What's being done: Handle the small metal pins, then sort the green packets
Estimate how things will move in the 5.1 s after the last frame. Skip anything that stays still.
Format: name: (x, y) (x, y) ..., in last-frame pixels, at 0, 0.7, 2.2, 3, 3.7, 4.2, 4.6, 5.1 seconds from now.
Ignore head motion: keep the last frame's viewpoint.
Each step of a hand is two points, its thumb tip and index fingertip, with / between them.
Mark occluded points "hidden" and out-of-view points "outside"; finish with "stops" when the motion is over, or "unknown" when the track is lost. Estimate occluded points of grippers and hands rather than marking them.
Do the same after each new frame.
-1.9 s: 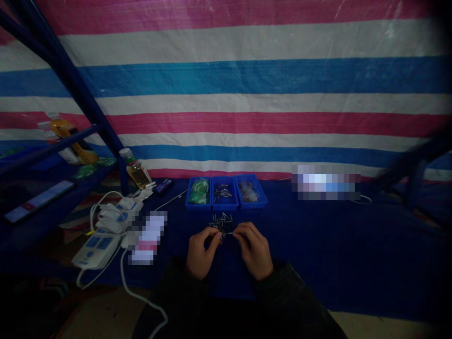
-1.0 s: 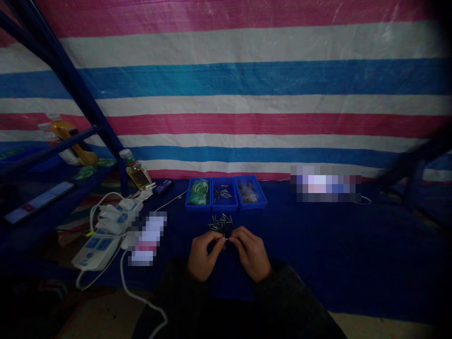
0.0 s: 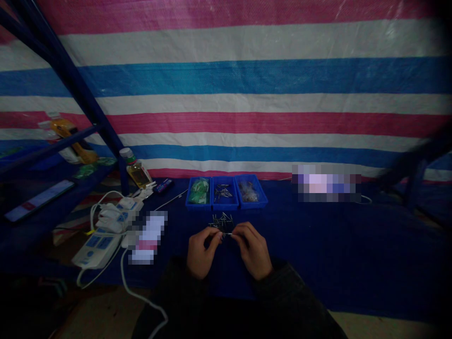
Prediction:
small metal pin: (228, 234) (228, 235) (230, 196) hidden hidden hidden hidden hidden
left hand: (221, 233)/(224, 238) (222, 234)/(223, 243) (215, 231)/(218, 234) (213, 229)/(216, 230) (225, 237)/(227, 236) stops
right hand: (236, 233)/(232, 237) (235, 234)/(232, 242) (235, 200)/(233, 201) (228, 231)/(226, 234) (231, 237)/(226, 237) (229, 237)/(222, 231) (230, 236)/(226, 236) (230, 237)/(223, 236)

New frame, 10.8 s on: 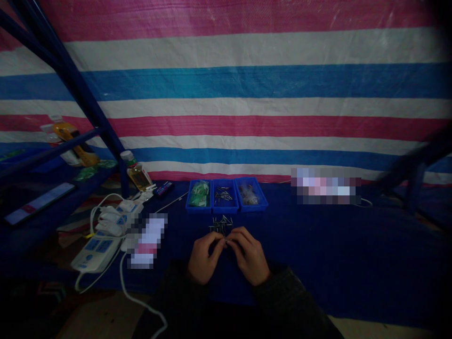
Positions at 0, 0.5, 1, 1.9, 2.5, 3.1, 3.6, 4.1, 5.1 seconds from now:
small metal pin: hidden hidden hidden hidden hidden hidden (221, 234) (224, 236) (229, 240)
left hand: (225, 240)/(229, 247) (225, 241)/(229, 248) (222, 237)/(225, 243) (211, 232)/(213, 233) (211, 232)/(213, 233) (211, 232)/(213, 233) (217, 235)/(221, 234) (224, 241)/(226, 235) (221, 236)/(225, 235)
right hand: (232, 240)/(226, 243) (231, 239)/(228, 247) (235, 237)/(229, 239) (226, 238)/(221, 238) (220, 231)/(215, 235) (220, 229)/(216, 232) (226, 236)/(217, 237) (229, 237)/(224, 233) (232, 242)/(233, 243)

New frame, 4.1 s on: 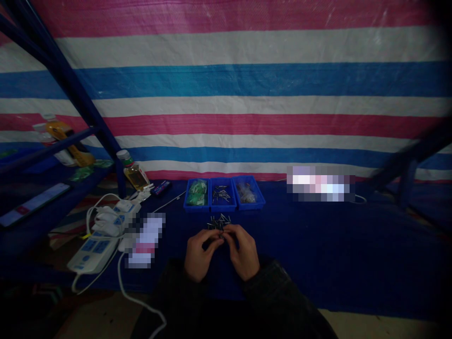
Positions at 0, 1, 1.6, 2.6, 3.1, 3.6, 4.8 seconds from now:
left hand: (222, 239)/(224, 234) (219, 234)/(223, 233) (219, 235)/(222, 232) (224, 239)/(226, 246) stops
right hand: (228, 235)/(222, 232) (230, 241)/(231, 241) (236, 235)/(232, 239) (230, 241)/(225, 243) (230, 241)/(226, 243) (231, 240)/(227, 242) (231, 240)/(227, 238)

